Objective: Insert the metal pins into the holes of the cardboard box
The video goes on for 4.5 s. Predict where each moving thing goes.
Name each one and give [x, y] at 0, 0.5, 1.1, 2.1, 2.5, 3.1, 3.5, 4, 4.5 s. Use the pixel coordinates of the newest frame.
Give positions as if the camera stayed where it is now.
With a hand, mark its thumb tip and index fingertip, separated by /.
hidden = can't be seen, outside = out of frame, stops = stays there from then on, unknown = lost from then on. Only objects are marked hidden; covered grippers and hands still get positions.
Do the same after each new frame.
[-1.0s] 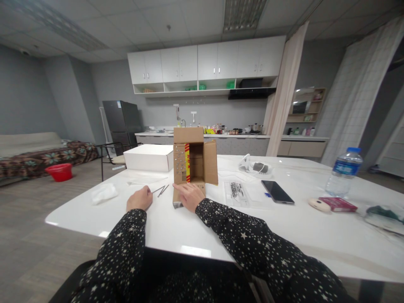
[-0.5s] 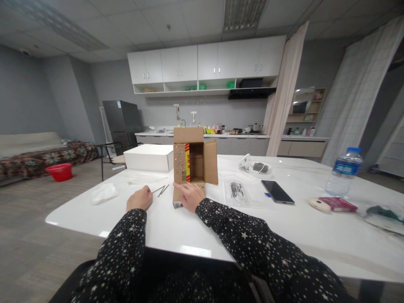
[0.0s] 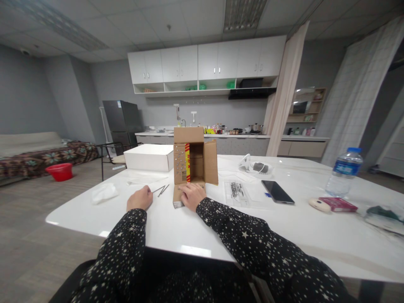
thin dark metal pin: hidden [179, 195] [178, 206] hidden hidden [181, 195] [184, 187] stops
right hand: [184, 194]/[179, 189] [182, 199]/[179, 196] [181, 208]/[180, 207] [179, 209]/[181, 208] [179, 208]/[181, 207] [183, 198]/[182, 197] [187, 189]/[189, 184] [188, 186]/[191, 181] [189, 184]/[190, 183]

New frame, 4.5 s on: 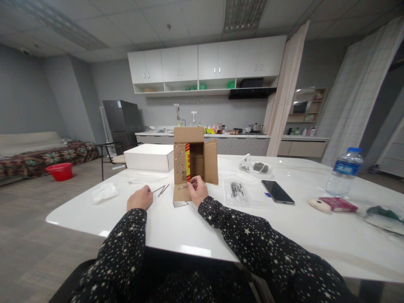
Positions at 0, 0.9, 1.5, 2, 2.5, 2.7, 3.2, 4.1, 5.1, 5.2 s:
thin dark metal pin: [186, 187] [187, 187] [185, 189] [183, 190] [181, 203] [181, 204] stops
right hand: [190, 184]/[191, 183] [186, 187]/[184, 187] [186, 191]/[182, 188] [185, 195]/[182, 191] [181, 204]/[179, 204] stops

